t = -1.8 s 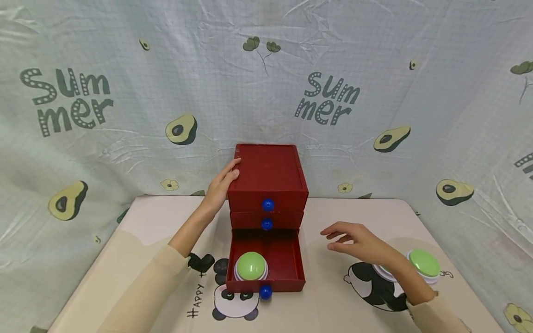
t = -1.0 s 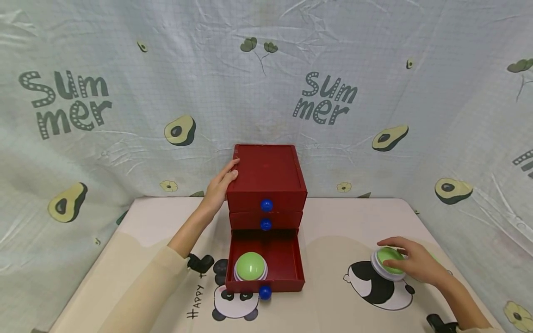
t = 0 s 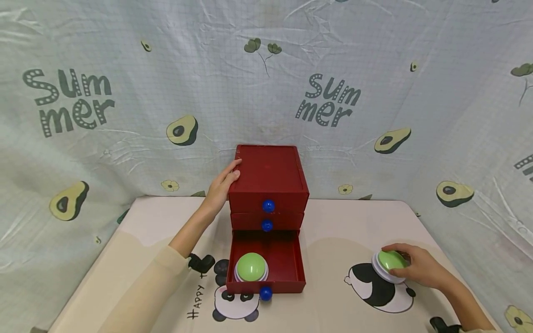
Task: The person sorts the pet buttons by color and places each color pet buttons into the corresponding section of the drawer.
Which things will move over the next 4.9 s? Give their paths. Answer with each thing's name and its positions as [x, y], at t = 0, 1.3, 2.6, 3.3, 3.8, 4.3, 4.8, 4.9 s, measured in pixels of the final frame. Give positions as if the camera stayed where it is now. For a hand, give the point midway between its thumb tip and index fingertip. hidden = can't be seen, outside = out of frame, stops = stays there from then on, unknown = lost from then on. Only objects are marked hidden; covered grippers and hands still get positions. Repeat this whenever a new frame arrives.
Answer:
green pet button with white base: [391, 265] [353, 250] [309, 239] [285, 248] [281, 250] stops
right hand: [380, 263] [344, 247] [301, 238] [277, 248] [272, 251] stops

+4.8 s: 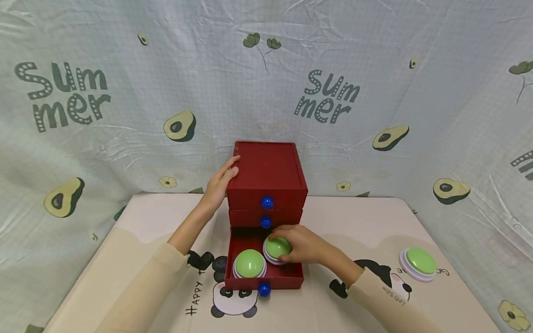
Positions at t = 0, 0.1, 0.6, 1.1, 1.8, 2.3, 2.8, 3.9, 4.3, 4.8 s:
right hand: [270, 250] [270, 250] [268, 249] [269, 249] [270, 248] [271, 249] [281, 240] [373, 228] [394, 247] [405, 258]

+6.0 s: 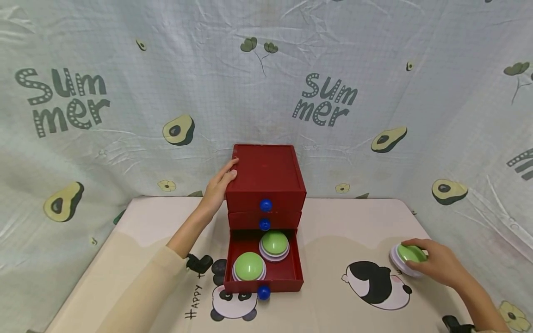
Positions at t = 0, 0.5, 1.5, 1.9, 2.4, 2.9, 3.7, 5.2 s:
green pet button with white base: [409, 258] [392, 251] [346, 239] [321, 241] [295, 251] [281, 259] [281, 261] [279, 257]
right hand: [400, 255] [383, 249] [337, 238] [312, 240] [286, 252] [271, 257] stops

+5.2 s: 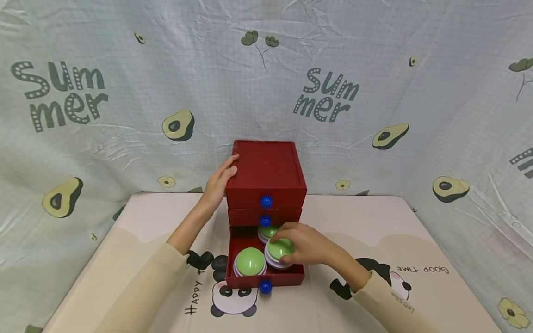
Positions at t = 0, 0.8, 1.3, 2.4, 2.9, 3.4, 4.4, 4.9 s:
right hand: [272, 253] [275, 256] [274, 254] [273, 265] [272, 290] [269, 297] [264, 294] [263, 290]

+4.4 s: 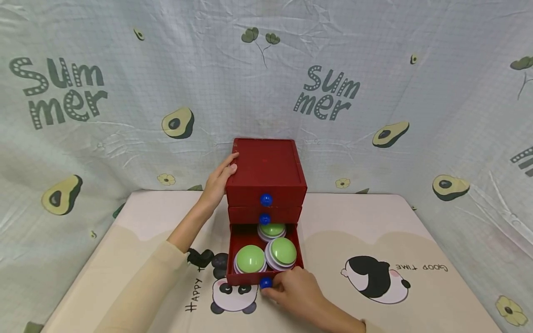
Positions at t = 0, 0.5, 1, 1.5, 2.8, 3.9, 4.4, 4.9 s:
red drawer with blue knob: [266, 256] [265, 254] [263, 249] [263, 247] [264, 235] [263, 232] stops
right hand: [263, 292] [263, 288] [261, 278] [260, 271] [262, 250] [261, 243] stops

